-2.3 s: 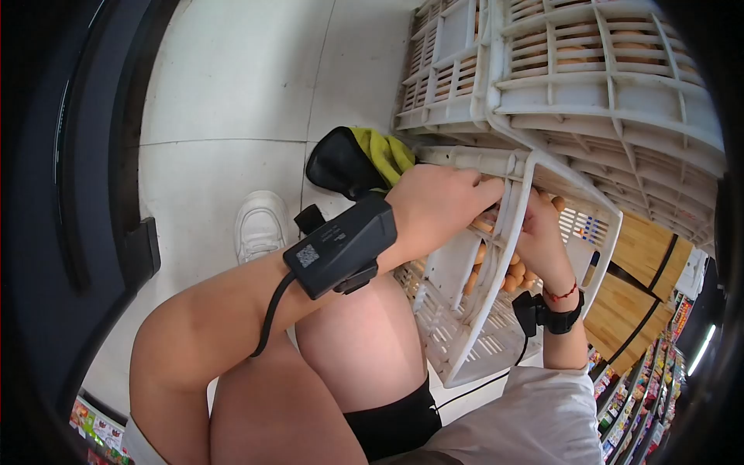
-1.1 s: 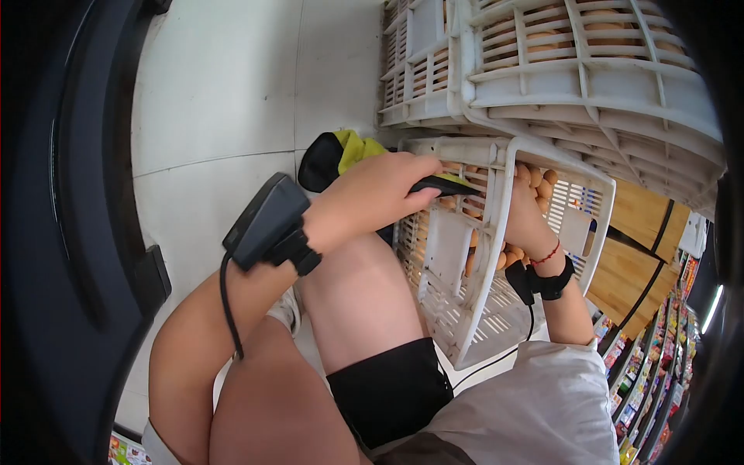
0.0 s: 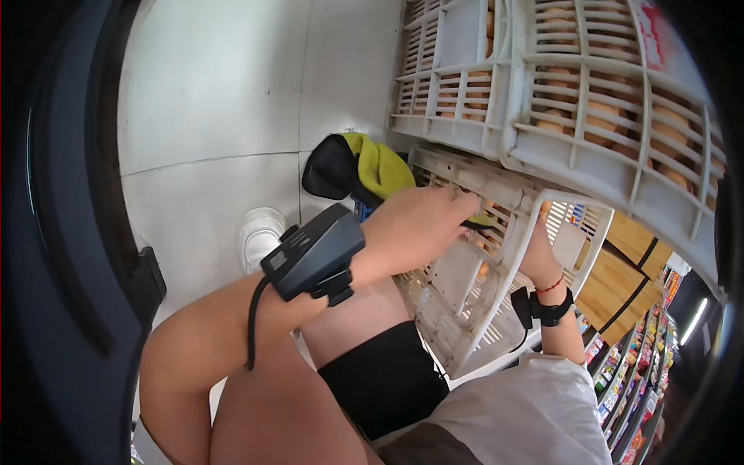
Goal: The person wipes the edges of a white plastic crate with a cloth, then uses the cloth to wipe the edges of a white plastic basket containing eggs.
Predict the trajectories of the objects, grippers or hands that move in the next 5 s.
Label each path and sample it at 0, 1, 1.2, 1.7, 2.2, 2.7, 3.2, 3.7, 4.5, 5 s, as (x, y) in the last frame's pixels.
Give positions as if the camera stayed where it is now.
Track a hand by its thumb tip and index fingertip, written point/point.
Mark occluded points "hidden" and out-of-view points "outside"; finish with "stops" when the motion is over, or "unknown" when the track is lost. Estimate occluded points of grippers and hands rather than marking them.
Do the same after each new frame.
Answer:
yellow-green and dark gray cloth: (372, 171) (373, 175) (362, 179) (366, 186) (366, 186) (357, 182) (363, 181) (367, 179) (369, 183) (360, 181)
left hand: (461, 234)/(460, 214) (466, 235)/(469, 216) (429, 248)/(432, 228) (444, 264)/(447, 247) (446, 262)/(442, 243) (437, 254)/(458, 227) (446, 256)/(458, 228) (453, 257)/(462, 228) (458, 251)/(463, 224) (444, 242)/(448, 223)
right hand: (495, 236)/(497, 223) (504, 246)/(502, 220) (489, 248)/(487, 219) (500, 254)/(495, 245) (498, 254)/(493, 236) (509, 244)/(505, 228) (505, 249)/(503, 236) (498, 258)/(498, 241) (504, 246)/(502, 231) (491, 247)/(495, 231)

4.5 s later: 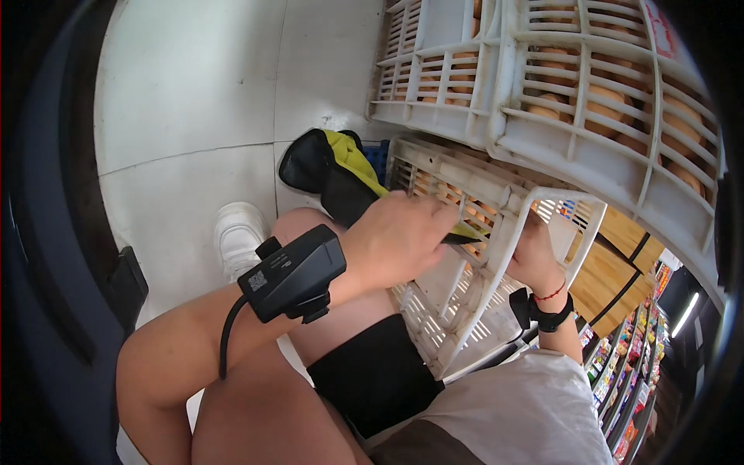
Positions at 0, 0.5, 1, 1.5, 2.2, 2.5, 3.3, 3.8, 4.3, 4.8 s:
yellow-green and dark gray cloth: (343, 177) (333, 174) (327, 156) (323, 168) (313, 163) (334, 170) (343, 176) stops
left hand: (440, 249)/(446, 220) (425, 239)/(430, 219) (404, 190)/(412, 179) (400, 229)/(404, 217) (346, 215)/(339, 193) (438, 228)/(428, 202) (444, 245)/(456, 230) (458, 278)/(466, 267) (441, 248)/(452, 244) (412, 230)/(424, 219)
right hand: (492, 242)/(490, 227) (478, 244)/(482, 227) (468, 252)/(471, 218) (476, 243)/(478, 219) (511, 233)/(506, 220) (487, 248)/(495, 216) (488, 244)/(494, 215) (511, 242)/(494, 206) (505, 242)/(492, 210) (505, 241)/(494, 209)

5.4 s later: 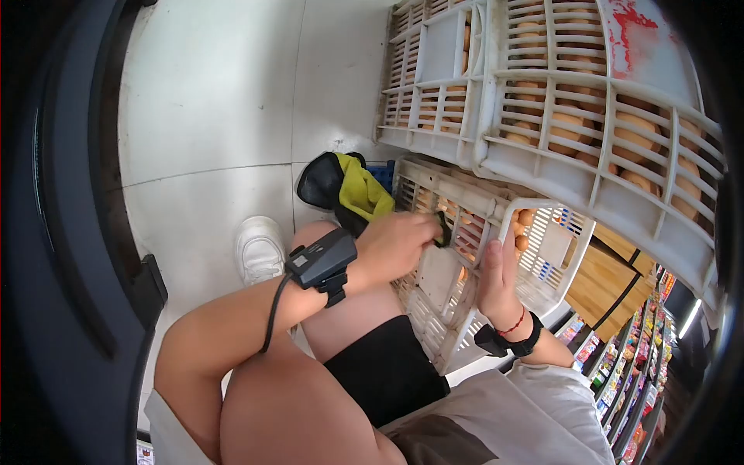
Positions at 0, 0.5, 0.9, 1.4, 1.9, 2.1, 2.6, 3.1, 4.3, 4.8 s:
yellow-green and dark gray cloth: (358, 193) (360, 193) (360, 194) (357, 191) (355, 187) (357, 192) (356, 188) (354, 186) (346, 170) (370, 164)
left hand: (429, 245)/(437, 238) (435, 251)/(443, 242) (432, 250)/(441, 241) (425, 245)/(436, 239) (417, 234)/(431, 230) (421, 246)/(438, 242) (421, 251)/(434, 244) (422, 242)/(432, 238) (398, 189)/(402, 181) (350, 146)/(372, 145)

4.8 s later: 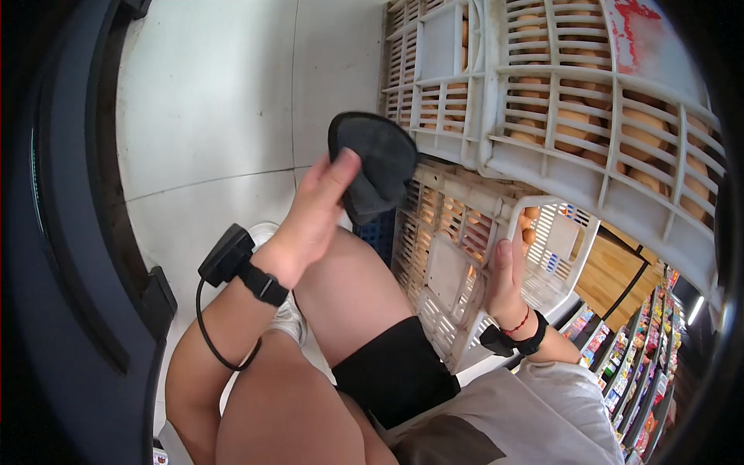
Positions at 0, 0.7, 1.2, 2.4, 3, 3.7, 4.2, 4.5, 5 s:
yellow-green and dark gray cloth: (372, 169) (310, 110) (350, 167) (372, 189) (371, 185) (372, 191) stops
left hand: (351, 151)/(373, 149) (157, 141)/(278, 75) (402, 204)/(390, 186) (421, 232)/(417, 222) (419, 232)/(430, 222) (411, 243)/(421, 239) (412, 247)/(421, 238) (422, 232)/(422, 227) (428, 230)/(416, 221)

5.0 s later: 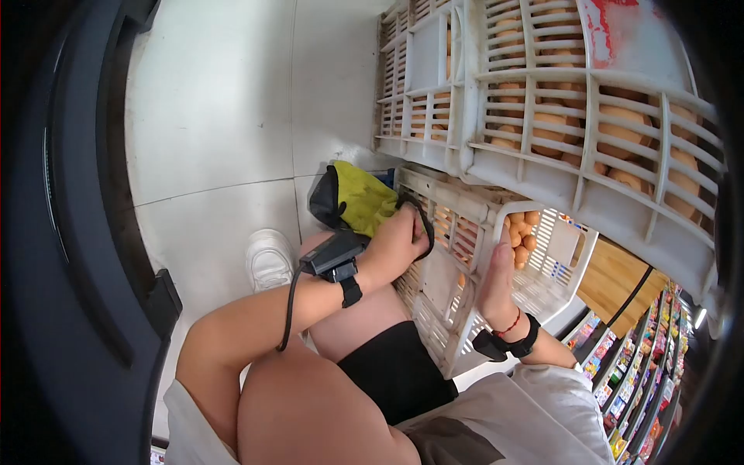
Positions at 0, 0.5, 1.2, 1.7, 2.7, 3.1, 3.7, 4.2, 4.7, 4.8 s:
left hand: (424, 236)/(413, 227) (423, 230)/(415, 223) (426, 230)/(418, 225) (424, 221)/(416, 217) (426, 211)/(421, 207) (426, 212)/(421, 209) (419, 236)/(415, 233) (425, 237)/(416, 234) stops

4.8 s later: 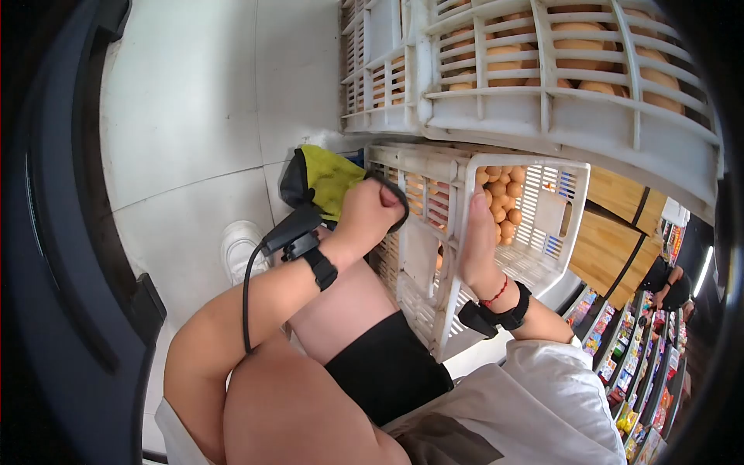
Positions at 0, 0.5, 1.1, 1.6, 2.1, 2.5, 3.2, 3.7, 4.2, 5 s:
yellow-green and dark gray cloth: (334, 183) (337, 185) (333, 185) (325, 185) (324, 189) (325, 187) (332, 187) (331, 185) (337, 185) (334, 166)
left hand: (399, 207)/(390, 204) (397, 207)/(388, 205) (396, 207)/(386, 205) (395, 211)/(389, 206) (382, 224)/(384, 212) (387, 231)/(389, 216) (395, 227)/(396, 206) (393, 222)/(398, 204) (409, 197)/(415, 174) (402, 212)/(412, 181)
right hand: (477, 195)/(445, 182) (477, 191)/(447, 194) (479, 196)/(448, 197) (479, 192)/(445, 184) (479, 194)/(452, 199) (478, 192)/(451, 200) (472, 197)/(453, 197) (477, 197)/(453, 194) (480, 195)/(440, 187) (475, 197)/(454, 172)

